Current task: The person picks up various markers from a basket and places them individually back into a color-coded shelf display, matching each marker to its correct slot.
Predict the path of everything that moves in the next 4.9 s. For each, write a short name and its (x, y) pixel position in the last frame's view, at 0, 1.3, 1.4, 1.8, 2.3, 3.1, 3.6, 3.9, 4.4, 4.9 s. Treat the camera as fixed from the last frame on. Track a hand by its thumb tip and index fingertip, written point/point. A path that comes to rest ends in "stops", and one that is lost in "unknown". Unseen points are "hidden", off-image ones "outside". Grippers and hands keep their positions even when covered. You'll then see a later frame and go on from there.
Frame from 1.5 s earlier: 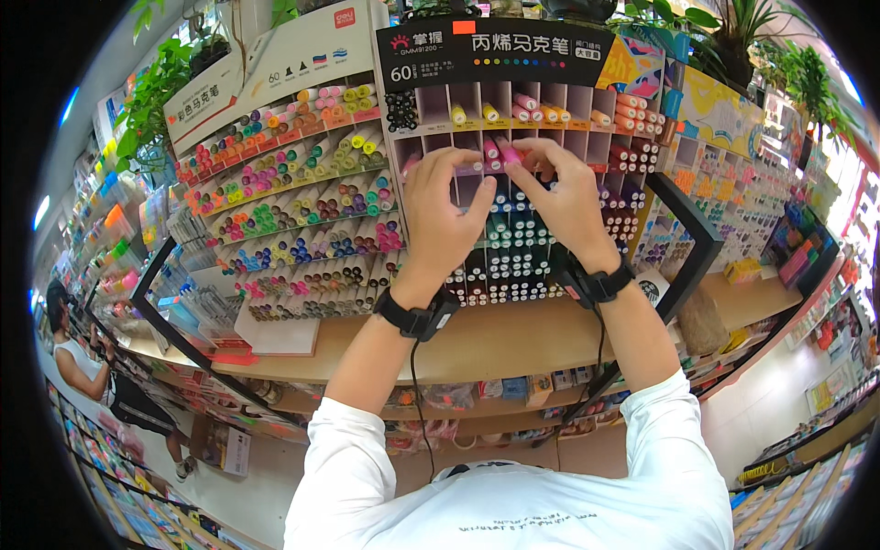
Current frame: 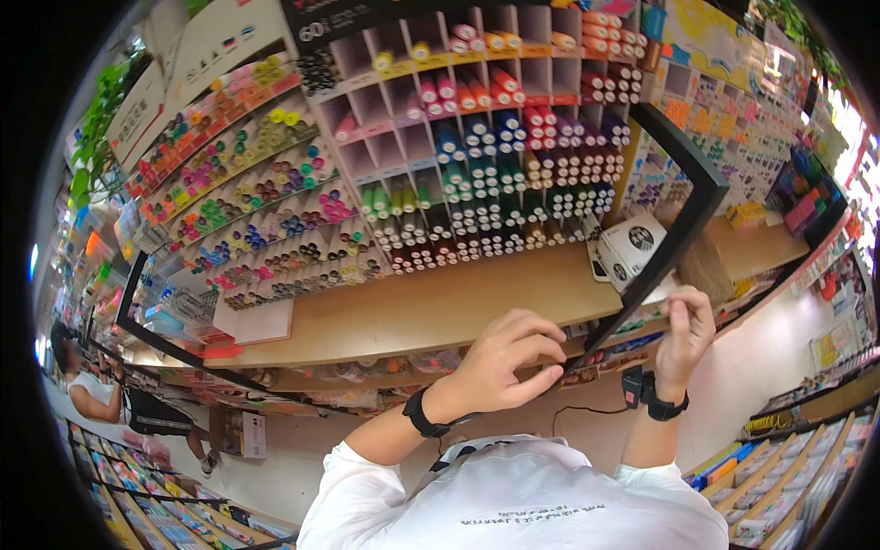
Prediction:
left hand: (556, 371)/(556, 361) (486, 534)/(515, 538) (467, 549)/outside outside outside outside (551, 508)/(555, 508) (546, 491)/(548, 490) (538, 506)/(544, 513) outside

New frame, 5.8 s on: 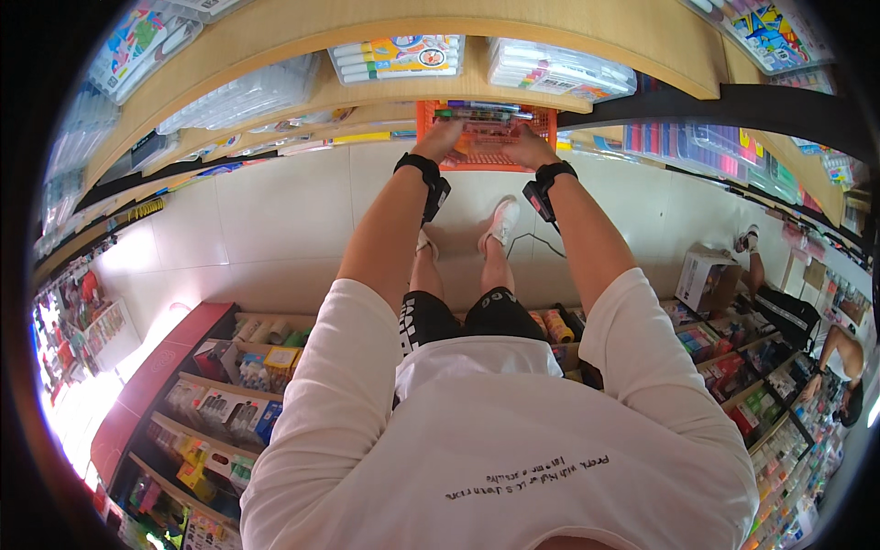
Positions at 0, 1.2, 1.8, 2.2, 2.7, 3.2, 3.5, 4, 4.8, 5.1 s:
white marker with light orange cap: hidden (472, 161) (293, 267) (217, 326) (269, 368) (336, 375) (361, 413) (356, 454) (334, 515) (378, 535)
left hand: (466, 117)/(464, 123) (425, 172)/(412, 147) (260, 297)/(242, 292) (204, 353)/(189, 359) (258, 427)/(216, 466) (328, 444)/(300, 501) (373, 477)/(325, 487) (364, 512)/(343, 518) outside outside
right hand: (496, 149)/(517, 128) (518, 186)/(521, 160) (383, 267)/(371, 243) (273, 298)/(251, 279) (313, 306)/(293, 289) (380, 315)/(358, 292) (394, 362)/(372, 353) (376, 405)/(360, 398) (352, 474)/(337, 470) (385, 504)/(372, 503)

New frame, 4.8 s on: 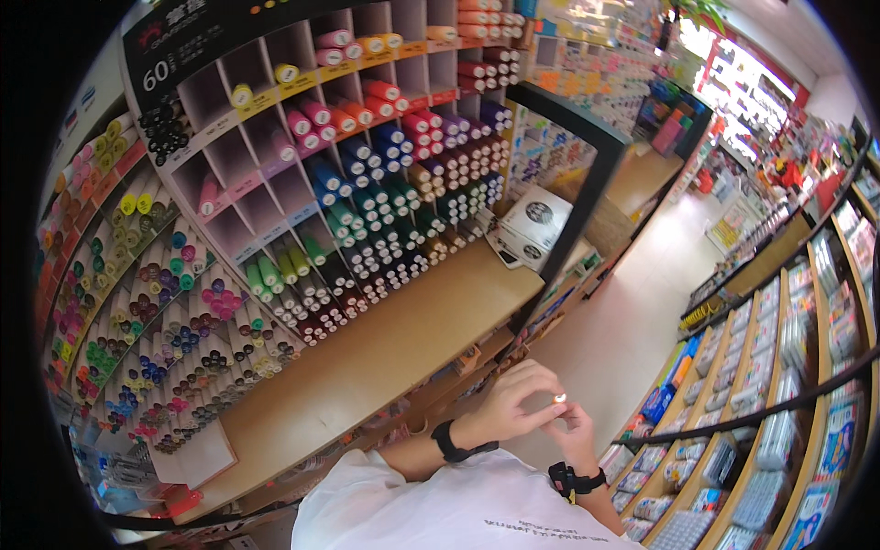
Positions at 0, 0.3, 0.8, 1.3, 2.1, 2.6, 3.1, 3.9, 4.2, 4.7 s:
white marker with light orange cap: (561, 401) (501, 392) (498, 391) (548, 401) (542, 372) (553, 382) (579, 389) (565, 375) (576, 296) (542, 61)
left hand: (560, 407)/(559, 391) (504, 397)/(496, 382) (502, 390)/(488, 380) (560, 403)/(546, 393) (523, 387)/(505, 381) (560, 396)/(545, 394) (575, 383)/(576, 389) (557, 389)/(550, 381) (577, 353)/(566, 320) (577, 165)/(530, 75)
right hand: (540, 424)/(551, 415) (494, 409)/(504, 396) (506, 409)/(507, 394) (546, 409)/(546, 395) (565, 370)/(564, 355) (560, 369)/(557, 354) (585, 386)/(581, 365) (563, 383)/(565, 368) (584, 314)/(591, 295) (538, 99)/(552, 75)

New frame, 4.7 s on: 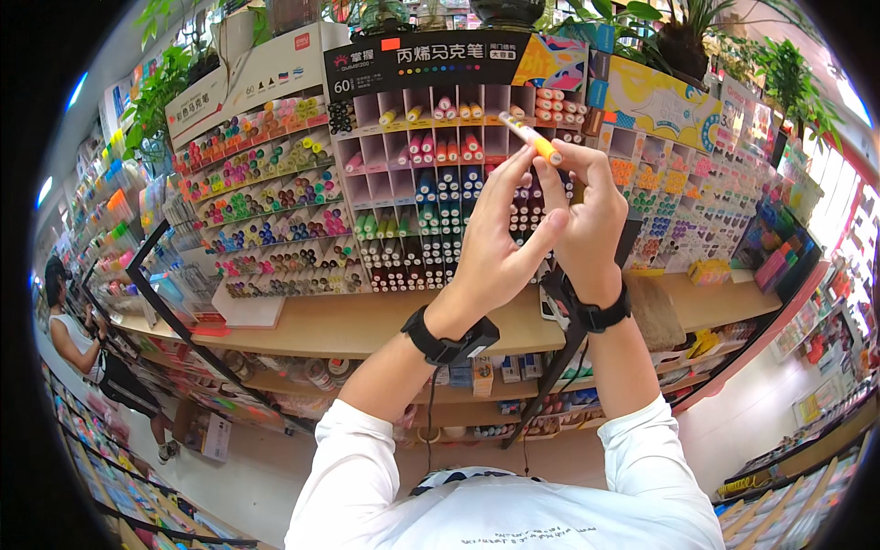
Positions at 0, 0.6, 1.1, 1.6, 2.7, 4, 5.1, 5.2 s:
white marker with light orange cap: (529, 137) (499, 112) (493, 111) (490, 110) (490, 110) hidden hidden hidden
left hand: (557, 217)/(534, 148) (531, 165)/(499, 119) (526, 168)/(497, 121) (529, 194)/(507, 144) (525, 439)/(557, 404) outside outside outside
right hand: (539, 165)/(556, 150) (508, 126)/(515, 109) (503, 123)/(501, 109) (514, 135)/(505, 89) (489, 420)/(499, 371) unknown

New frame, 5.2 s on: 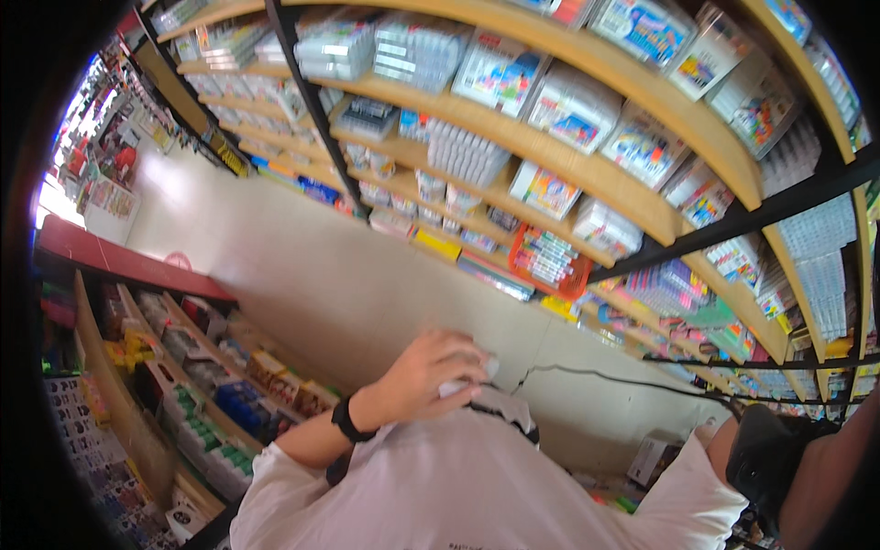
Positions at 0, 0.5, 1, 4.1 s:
left hand: (474, 387)/(479, 379) (431, 510)/(548, 453) outside/(789, 440) (328, 262)/(416, 129)
right hand: (825, 444)/(852, 397) (853, 411)/(867, 366) (860, 376)/(873, 312) unknown

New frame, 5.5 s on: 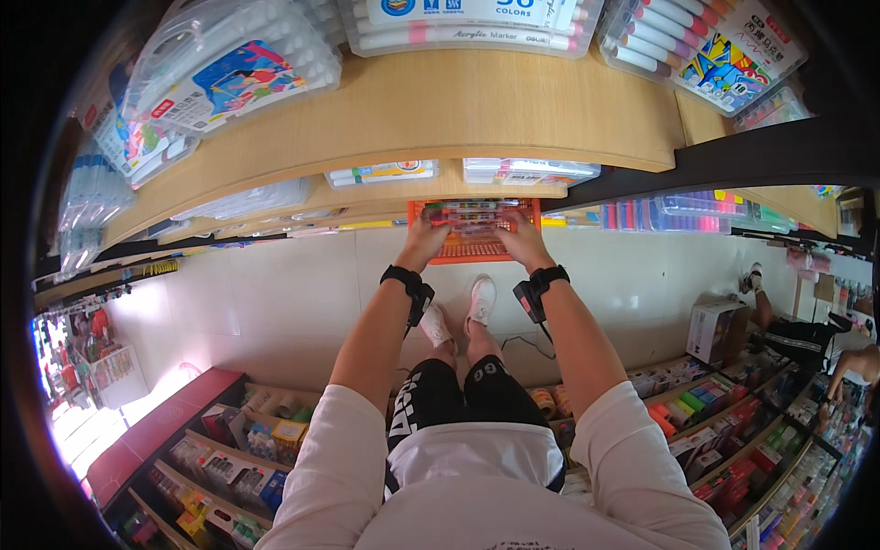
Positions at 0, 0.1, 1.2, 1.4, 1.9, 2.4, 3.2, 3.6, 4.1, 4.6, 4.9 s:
white marker with red-orange cap: (472, 225) (470, 224) (472, 287) (478, 341) (433, 411) (416, 418) (389, 427) (409, 465) (396, 547) outside outside
left hand: (450, 225)/(440, 214) (453, 222)/(442, 211) (429, 296)/(414, 265) (442, 373)/(416, 334) (417, 466)/(383, 450) (374, 475)/(350, 466) (407, 423)/(381, 419) (428, 456)/(376, 452) (404, 537)/(384, 535) outside outside
right hand: (494, 229)/(503, 216) (489, 226)/(501, 212) (517, 300)/(511, 283) (522, 331)/(508, 312) (470, 385)/(456, 363) (407, 431)/(391, 410) (397, 446)/(377, 423) (421, 465)/(398, 460) outside outside outside

